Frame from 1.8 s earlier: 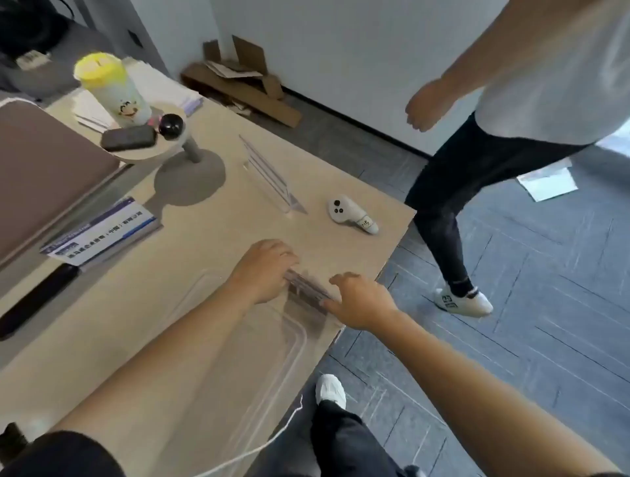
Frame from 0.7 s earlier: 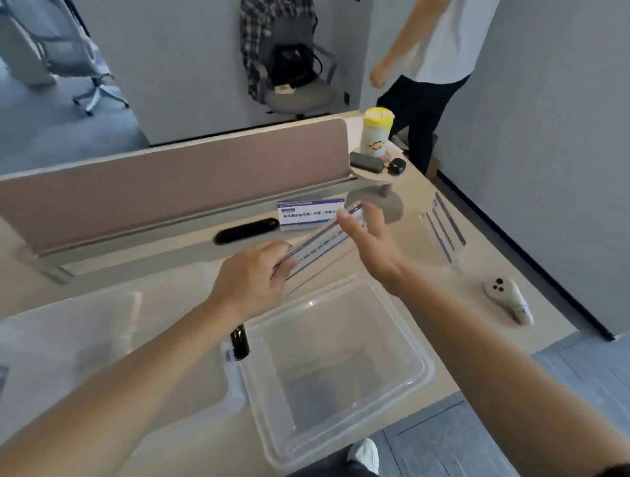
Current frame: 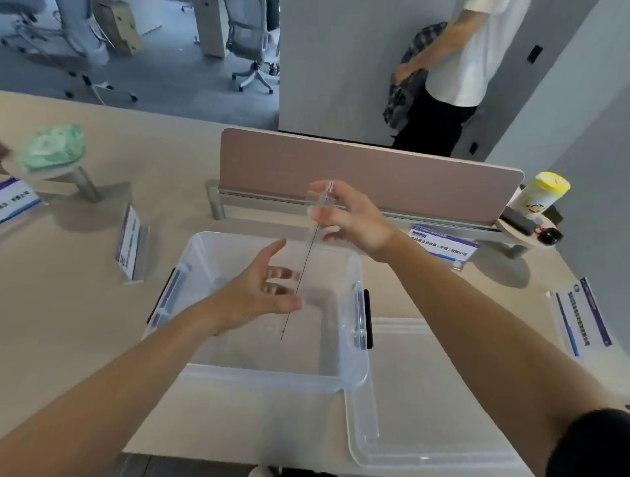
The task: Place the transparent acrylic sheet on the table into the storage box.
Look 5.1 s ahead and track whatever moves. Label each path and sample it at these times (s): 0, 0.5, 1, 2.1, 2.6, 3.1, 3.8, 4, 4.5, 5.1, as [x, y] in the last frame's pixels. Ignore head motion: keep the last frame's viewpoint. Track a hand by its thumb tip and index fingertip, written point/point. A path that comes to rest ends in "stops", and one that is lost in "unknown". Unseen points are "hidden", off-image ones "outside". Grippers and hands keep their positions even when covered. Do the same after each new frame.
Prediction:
clear acrylic name card holder: [305, 264] [276, 269] [248, 292] [233, 314] [210, 313] [202, 315] [203, 307] stops
left hand: [307, 309]/[291, 241] [287, 295]/[262, 257] [240, 322]/[234, 324] [168, 287]/[174, 269] [167, 286]/[172, 269] [165, 285]/[173, 269] [278, 297]/[282, 307] [348, 316]/[350, 328] [573, 380]/[564, 383] [622, 337]/[597, 321]
right hand: [306, 208]/[308, 189] [287, 219]/[285, 206] [256, 270]/[261, 266] [225, 307]/[239, 295] [200, 306]/[217, 294] [191, 306]/[208, 293] [322, 285]/[326, 297] [418, 325]/[421, 330] outside outside

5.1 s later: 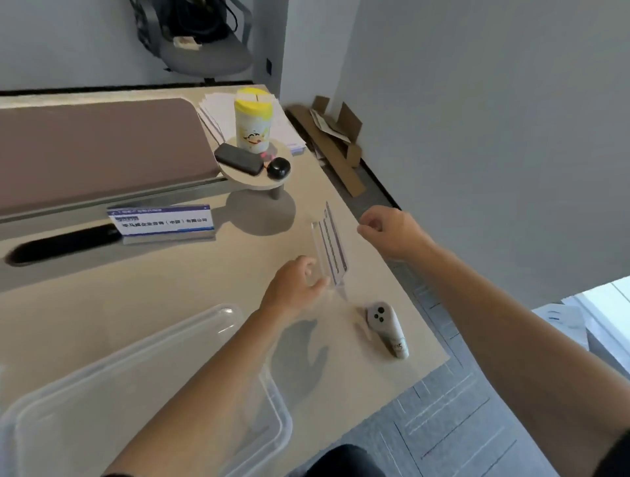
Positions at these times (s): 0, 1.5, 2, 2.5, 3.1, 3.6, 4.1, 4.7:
clear acrylic name card holder: [332, 248] [289, 230] [113, 289] outside hidden outside outside outside
left hand: [326, 276]/[314, 261] [295, 267]/[285, 255] [164, 340]/[99, 295] outside unknown
right hand: [359, 224]/[361, 220] [272, 208]/[277, 182] [67, 245]/[60, 204] outside unknown

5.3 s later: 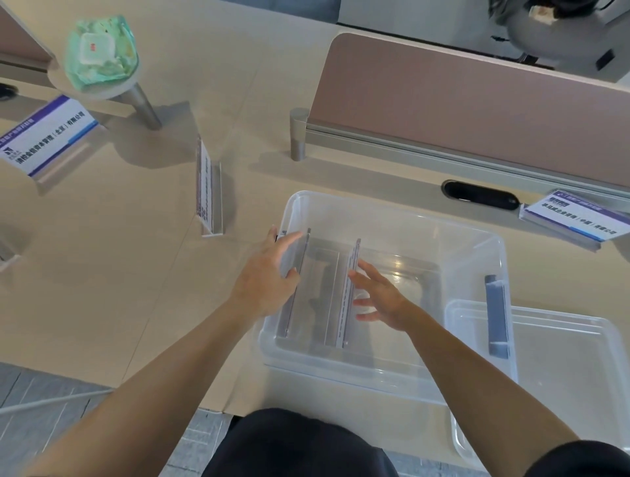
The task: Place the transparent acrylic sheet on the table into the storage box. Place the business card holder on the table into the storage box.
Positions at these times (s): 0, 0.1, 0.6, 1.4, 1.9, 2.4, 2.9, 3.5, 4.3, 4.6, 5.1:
clear acrylic name card holder: [346, 293] [346, 293] [344, 291] [323, 286] stops
left hand: [293, 269]/[301, 229] [293, 269]/[301, 229] [293, 268]/[302, 231] [293, 267]/[302, 230] [292, 268]/[303, 231] [290, 260]/[297, 241] [517, 367]/[524, 366] outside [596, 220]/[588, 222] [570, 194]/[535, 198] [570, 195]/[547, 204]
right hand: [349, 271]/[353, 262] [349, 268]/[355, 259] [340, 304]/[347, 274] [312, 297]/[323, 268] [313, 298]/[324, 269] [340, 284]/[342, 277] [616, 436]/[608, 414] outside outside outside outside/[625, 212]

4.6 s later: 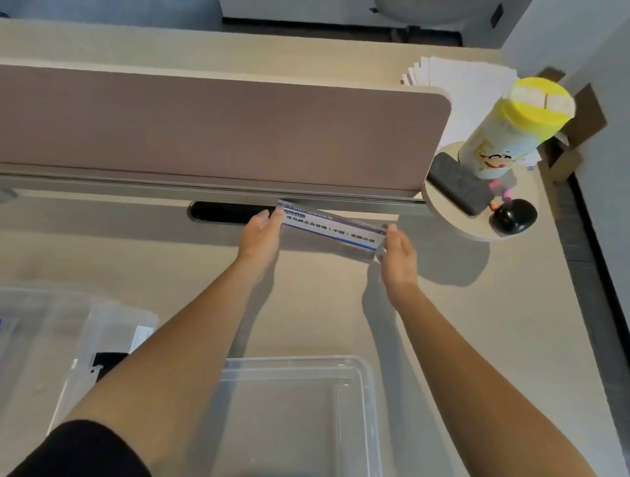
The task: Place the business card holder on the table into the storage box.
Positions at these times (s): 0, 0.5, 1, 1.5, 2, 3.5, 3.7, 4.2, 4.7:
clear acrylic name card holder: [331, 228] [333, 234] [266, 267] outside outside [18, 374] [27, 367] outside outside
left hand: [280, 206]/[271, 211] [284, 207]/[286, 217] [178, 260]/[206, 268] outside outside outside outside outside outside
right hand: [392, 226]/[371, 232] [393, 223]/[374, 214] [338, 238]/[323, 264] outside outside outside outside outside outside

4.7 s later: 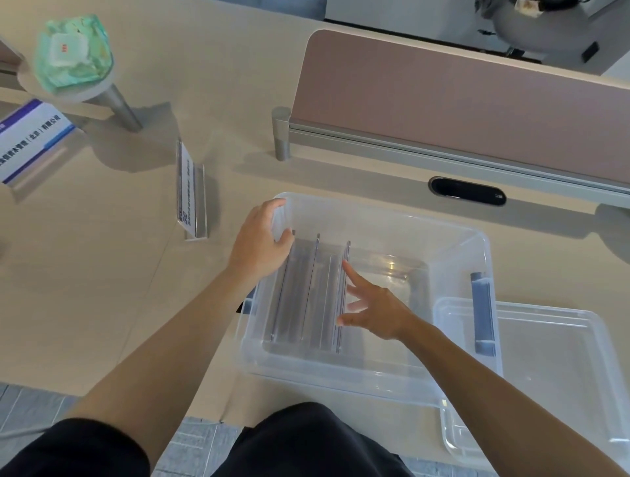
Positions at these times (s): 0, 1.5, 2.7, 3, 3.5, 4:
clear acrylic name card holder: [189, 190] [189, 190] [189, 190] [189, 190] [181, 180] [173, 153]
left hand: [289, 228]/[283, 199] [288, 229]/[282, 199] [174, 239]/[179, 245] [165, 223]/[165, 220] [182, 208]/[179, 198] [168, 186]/[175, 183]
right hand: [329, 319]/[340, 260] [319, 315]/[330, 258] [233, 199]/[237, 205] [176, 149]/[181, 154] [171, 147]/[182, 151] [151, 106]/[170, 113]

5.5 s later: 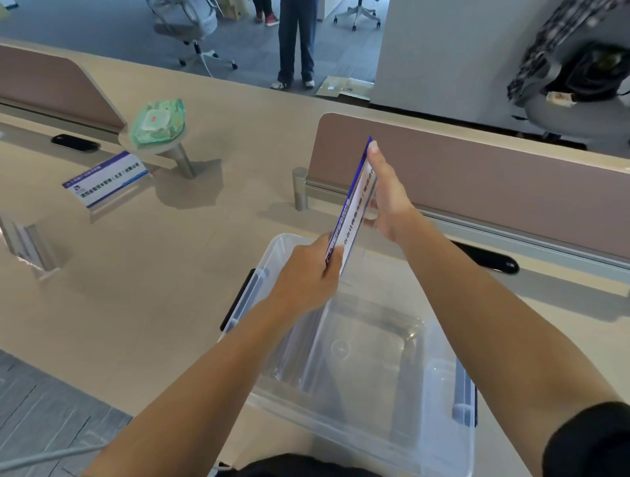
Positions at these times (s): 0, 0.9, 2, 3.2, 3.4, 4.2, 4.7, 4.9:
clear acrylic name card holder: [352, 207] [368, 193] [329, 210] [336, 214] [332, 208] [395, 327] [354, 352] [356, 350]
left hand: [337, 243]/[342, 245] [351, 231]/[361, 215] [306, 218]/[310, 222] [293, 212]/[301, 228] [293, 212]/[303, 228] [357, 352]/[363, 318] [288, 295]/[293, 291] [287, 293]/[292, 290]
right hand: [365, 141]/[357, 163] [367, 152]/[363, 172] [380, 162]/[373, 167] [390, 155]/[392, 166] [399, 151]/[385, 176] [398, 327]/[387, 317] [352, 351]/[349, 345] [365, 327]/[373, 338]

